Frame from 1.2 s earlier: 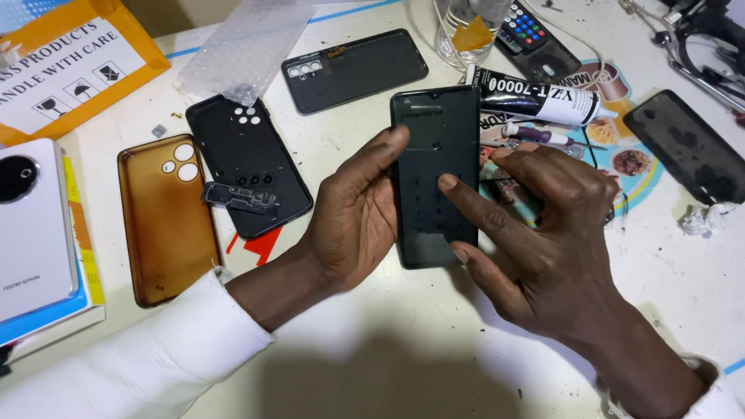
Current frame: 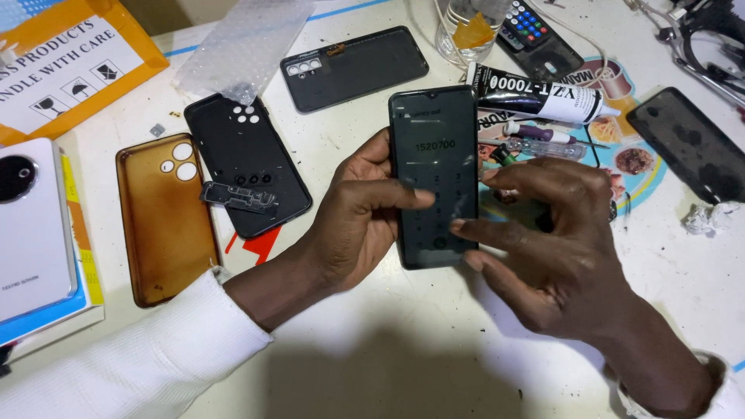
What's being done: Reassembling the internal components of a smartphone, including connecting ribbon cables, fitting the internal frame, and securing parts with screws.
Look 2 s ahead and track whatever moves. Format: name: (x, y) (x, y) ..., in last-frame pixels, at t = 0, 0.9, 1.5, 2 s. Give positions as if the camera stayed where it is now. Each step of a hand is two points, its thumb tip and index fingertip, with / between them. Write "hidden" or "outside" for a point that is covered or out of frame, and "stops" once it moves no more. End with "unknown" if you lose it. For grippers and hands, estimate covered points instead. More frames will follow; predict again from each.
black smartphone: (435, 177) (433, 176) (433, 173) (450, 165)
left hand: (427, 199)/(437, 138) (384, 123)/(439, 120) (388, 128)/(426, 124) (368, 87)/(468, 96)
right hand: (471, 252)/(459, 227) (490, 263)/(461, 246) (454, 277)/(443, 246) (470, 228)/(506, 181)

